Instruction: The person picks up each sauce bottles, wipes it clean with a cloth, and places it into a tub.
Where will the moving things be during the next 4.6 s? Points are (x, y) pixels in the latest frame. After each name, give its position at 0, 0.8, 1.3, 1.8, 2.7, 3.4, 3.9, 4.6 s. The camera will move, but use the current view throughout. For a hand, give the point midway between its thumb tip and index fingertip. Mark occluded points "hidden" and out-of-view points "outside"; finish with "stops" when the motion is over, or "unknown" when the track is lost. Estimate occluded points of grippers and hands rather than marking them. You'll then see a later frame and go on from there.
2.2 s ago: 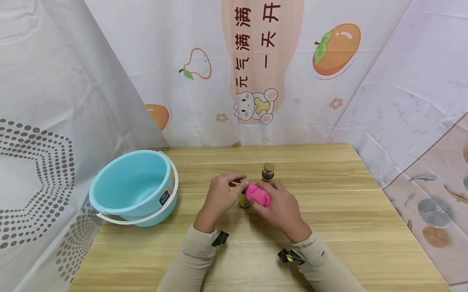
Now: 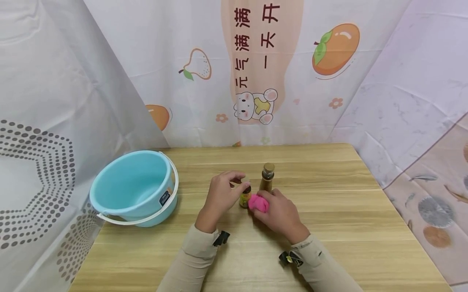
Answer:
pink cloth: (258, 204) (258, 194) (258, 196) (257, 204) (257, 206) (257, 199) (257, 195) (258, 200)
right hand: (254, 205) (253, 195) (253, 198) (253, 205) (253, 207) (253, 199) (252, 195) (253, 200)

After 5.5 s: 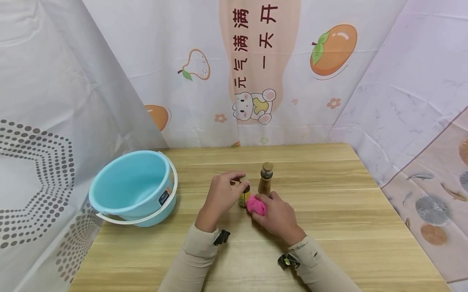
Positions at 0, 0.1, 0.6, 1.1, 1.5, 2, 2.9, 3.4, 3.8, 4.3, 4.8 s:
pink cloth: (256, 206) (256, 206) (256, 204) (257, 197) (256, 196) (256, 201) (256, 207) (255, 206) (257, 201) (257, 191) (256, 193)
right hand: (253, 207) (253, 207) (252, 204) (252, 197) (252, 197) (253, 202) (252, 207) (252, 208) (253, 203) (252, 194) (251, 195)

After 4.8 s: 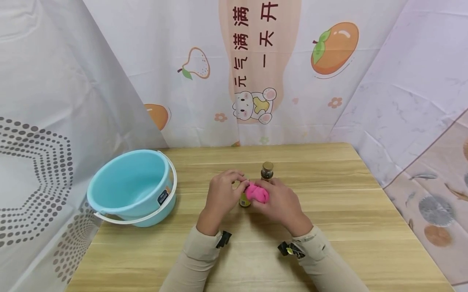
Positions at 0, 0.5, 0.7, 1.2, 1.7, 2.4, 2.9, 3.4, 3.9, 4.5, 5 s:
pink cloth: (257, 193) (257, 199) (257, 200) (256, 203) (256, 200) (258, 190) (258, 192) (257, 198) (256, 202) (257, 199) (258, 193)
right hand: (251, 195) (252, 202) (253, 204) (253, 207) (251, 206) (253, 193) (252, 194) (252, 202) (252, 207) (254, 203) (253, 195)

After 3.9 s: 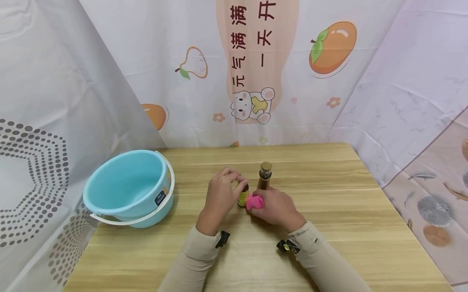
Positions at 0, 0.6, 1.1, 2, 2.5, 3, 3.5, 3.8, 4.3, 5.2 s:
pink cloth: (254, 203) (255, 200) (257, 193) (256, 191) (255, 197) (254, 200) (256, 198) (257, 194) (258, 190) (256, 196)
right hand: (250, 207) (252, 204) (252, 196) (250, 193) (250, 200) (250, 204) (251, 201) (252, 196) (253, 191) (251, 198)

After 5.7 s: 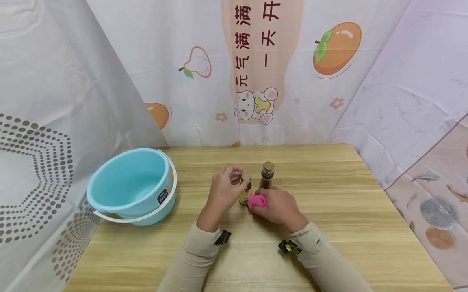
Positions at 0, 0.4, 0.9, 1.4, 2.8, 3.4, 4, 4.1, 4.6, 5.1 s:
right hand: (252, 205) (252, 205) (252, 204) (253, 196) (253, 200) (252, 205) (253, 203) (254, 202) (255, 195) (255, 196)

